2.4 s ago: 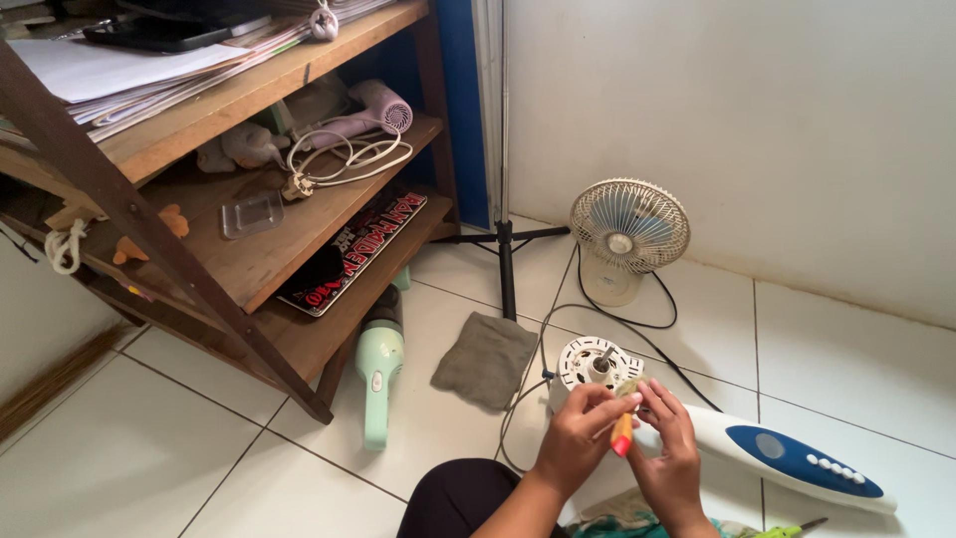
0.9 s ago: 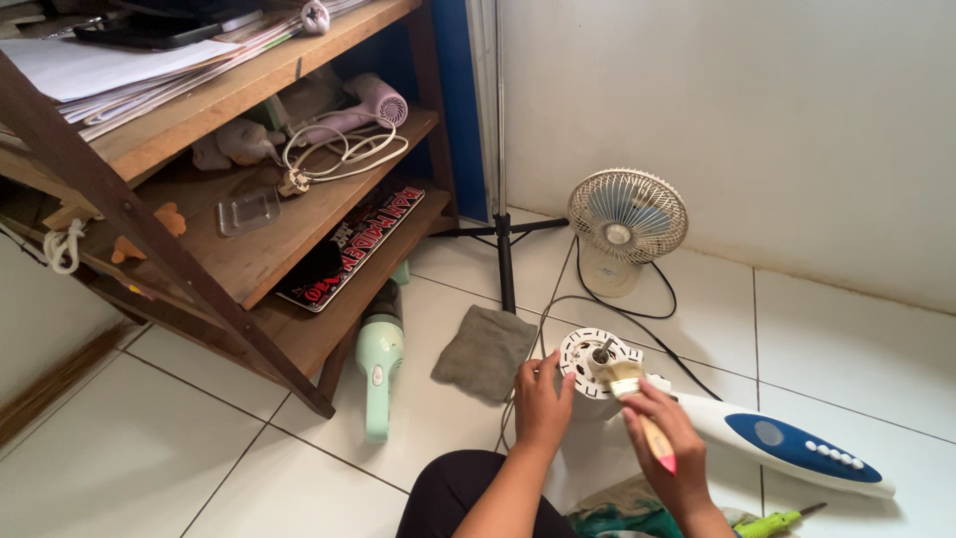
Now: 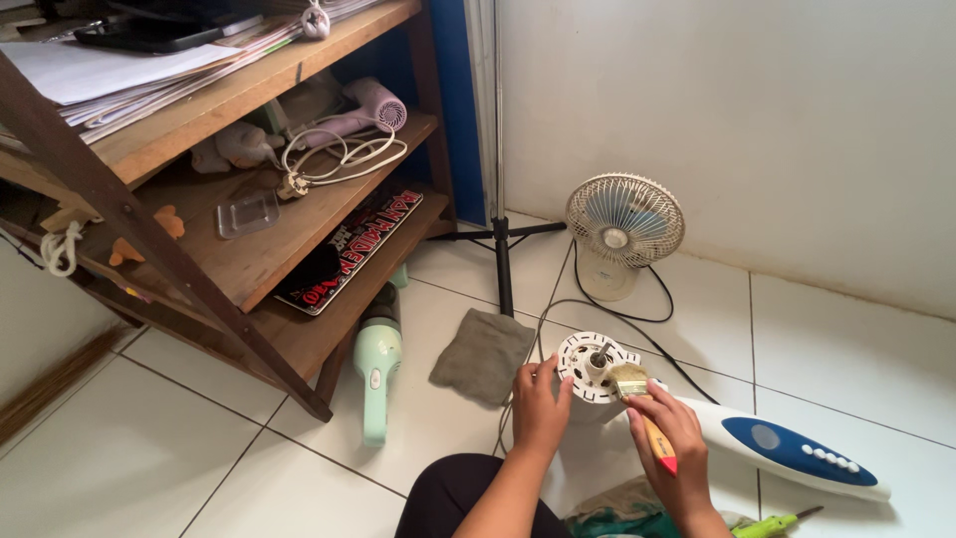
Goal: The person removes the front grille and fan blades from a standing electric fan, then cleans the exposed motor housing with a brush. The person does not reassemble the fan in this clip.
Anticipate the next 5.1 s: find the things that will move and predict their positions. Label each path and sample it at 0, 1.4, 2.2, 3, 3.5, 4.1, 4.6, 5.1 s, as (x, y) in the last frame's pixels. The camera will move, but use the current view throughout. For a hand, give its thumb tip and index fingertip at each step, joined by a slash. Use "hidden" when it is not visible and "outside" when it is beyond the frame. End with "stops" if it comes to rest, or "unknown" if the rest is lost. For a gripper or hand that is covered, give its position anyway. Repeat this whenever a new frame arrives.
wooden paintbrush with red tip: (644, 415) (643, 419) (642, 416) (631, 421) (629, 419) (628, 421) (623, 425) (631, 420)
right hand: (634, 415)/(633, 399) (629, 419)/(631, 403) (630, 416)/(631, 401) (617, 423)/(618, 408) (617, 422)/(617, 407) (615, 424)/(616, 409) (611, 429)/(609, 413) (619, 422)/(620, 407)

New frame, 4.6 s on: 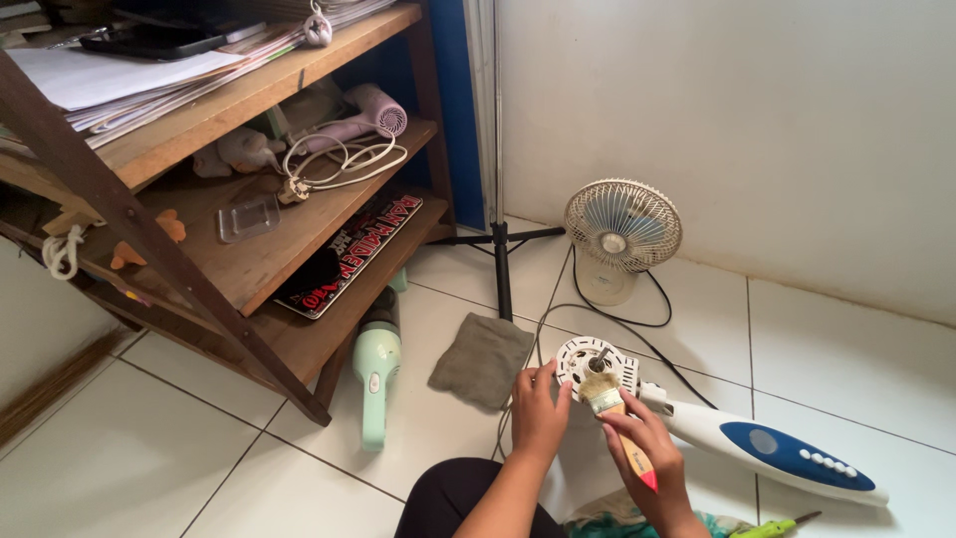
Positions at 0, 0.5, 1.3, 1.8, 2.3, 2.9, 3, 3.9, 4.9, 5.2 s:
wooden paintbrush with red tip: (621, 429) (629, 423) (628, 425) (632, 423) (640, 417) (634, 416) (635, 416) (634, 417) stops
right hand: (609, 433)/(607, 416) (617, 425)/(618, 410) (614, 427)/(614, 411) (618, 425)/(619, 408) (629, 417)/(629, 402) (623, 418)/(623, 401) (622, 418)/(622, 401) (624, 419)/(621, 402) (613, 413)/(614, 400) (620, 410)/(622, 398)

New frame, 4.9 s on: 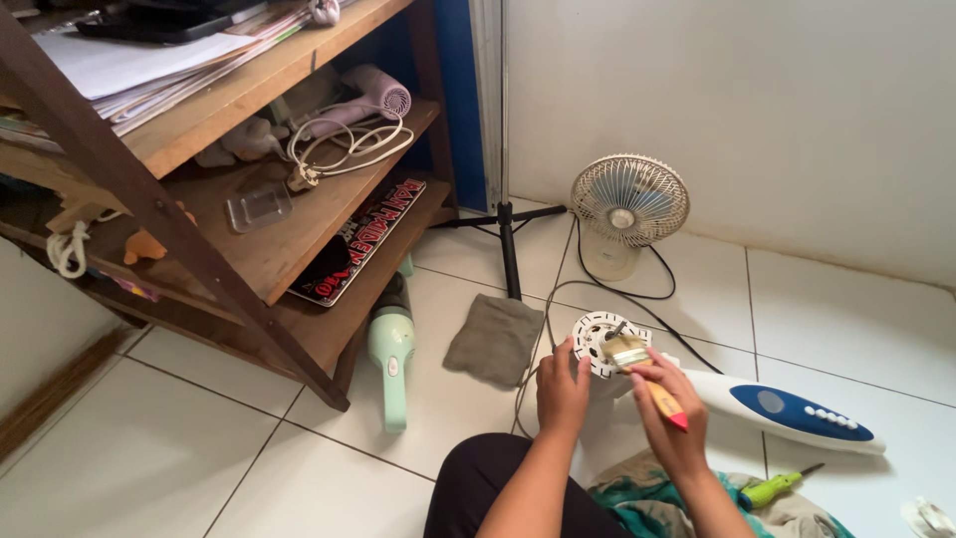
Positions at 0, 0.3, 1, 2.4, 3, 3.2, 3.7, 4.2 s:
wooden paintbrush with red tip: (648, 380) (651, 379) (656, 384) (675, 377) (660, 382) (673, 379) (663, 386) (652, 387)
right hand: (637, 381)/(637, 369) (643, 378)/(644, 366) (645, 387)/(644, 376) (666, 376)/(664, 365) (650, 384)/(648, 372) (665, 379)/(664, 367) (651, 385)/(651, 372) (642, 389)/(640, 377)

